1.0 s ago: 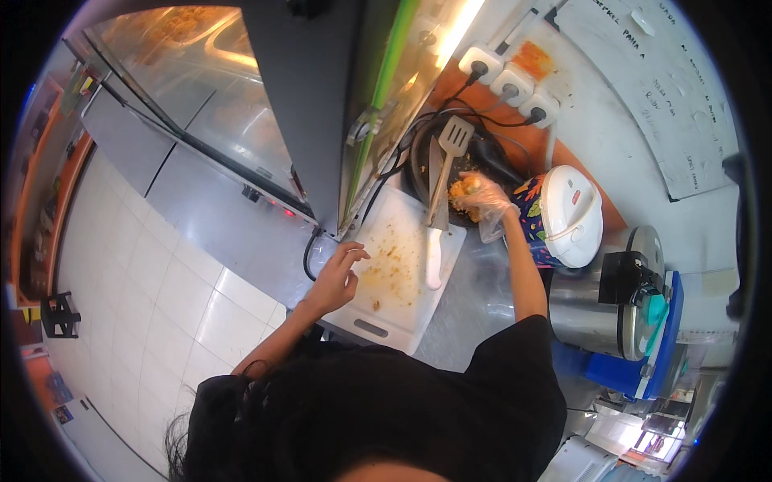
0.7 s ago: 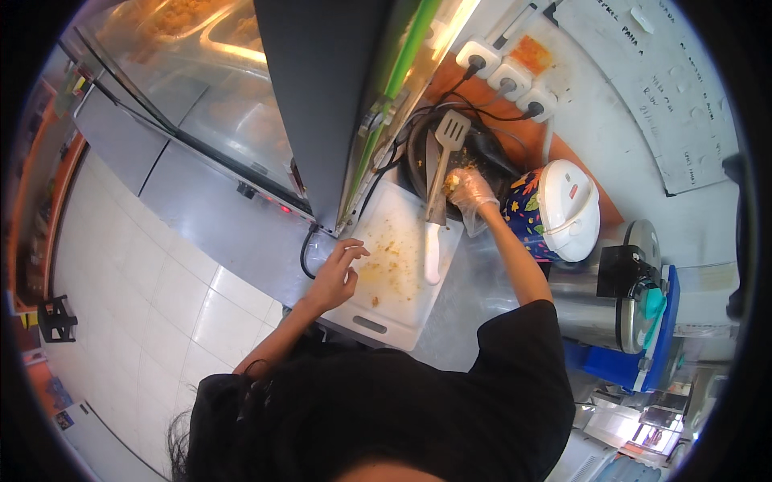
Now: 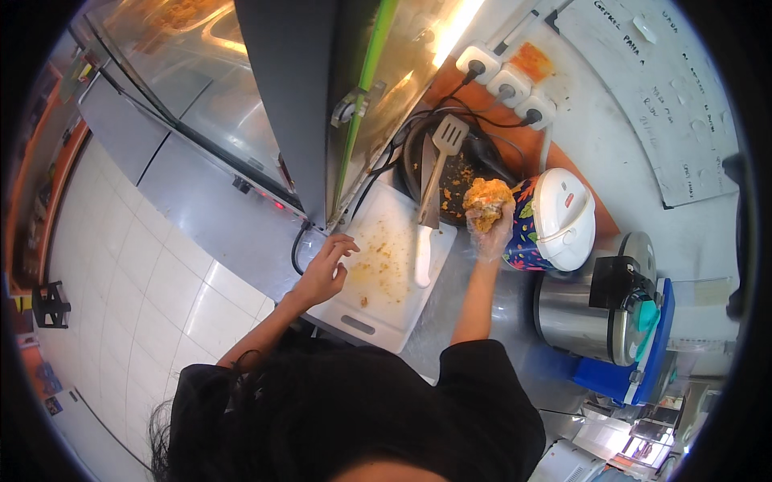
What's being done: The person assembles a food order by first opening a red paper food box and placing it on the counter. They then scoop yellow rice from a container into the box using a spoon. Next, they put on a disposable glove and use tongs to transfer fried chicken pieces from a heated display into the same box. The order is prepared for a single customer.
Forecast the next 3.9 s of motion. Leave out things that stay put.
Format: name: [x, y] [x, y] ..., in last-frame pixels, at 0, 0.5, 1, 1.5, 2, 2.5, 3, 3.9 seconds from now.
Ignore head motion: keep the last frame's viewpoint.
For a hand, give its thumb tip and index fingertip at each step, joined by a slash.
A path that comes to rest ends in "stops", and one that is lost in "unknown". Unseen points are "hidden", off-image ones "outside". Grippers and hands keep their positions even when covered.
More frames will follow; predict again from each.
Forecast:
fried chicken piece: [486, 202] [444, 237] [185, 299] [70, 184] [65, 122] [88, 79] [95, 66] [94, 73]
left hand: [340, 267]/[355, 251] [315, 295]/[331, 279] [174, 332]/[174, 316] [81, 296]/[74, 283] [45, 234]/[43, 227] [48, 138]/[50, 134] [90, 79]/[91, 76] [91, 85]/[93, 80]
right hand: [509, 205]/[499, 190] [485, 240]/[443, 211] [197, 285]/[179, 253] [70, 165]/[65, 166] [67, 106]/[62, 113] [90, 67]/[86, 73] [98, 54]/[95, 62] [94, 73]/[97, 67]

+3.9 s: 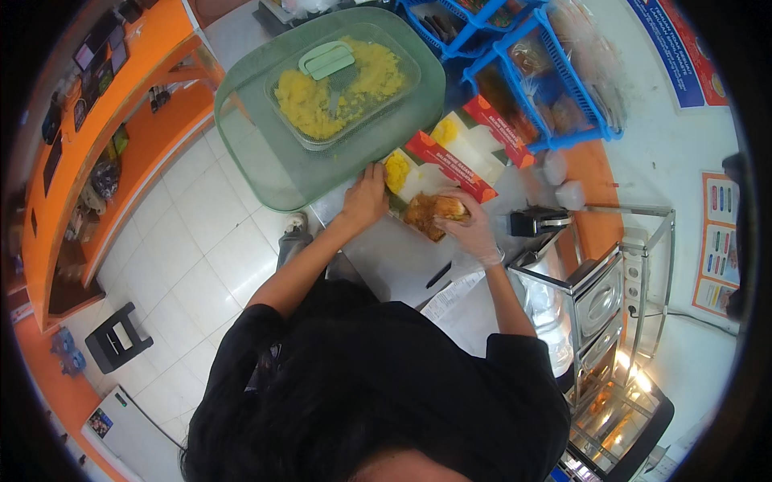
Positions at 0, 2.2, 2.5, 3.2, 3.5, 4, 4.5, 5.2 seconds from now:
right hand: [439, 223]/[444, 199] [391, 444]/[393, 441] [396, 467]/[397, 465] [483, 480]/[482, 475] [529, 456]/[531, 455] [546, 477]/[557, 472] [574, 472]/[580, 473] [589, 480]/[591, 481]

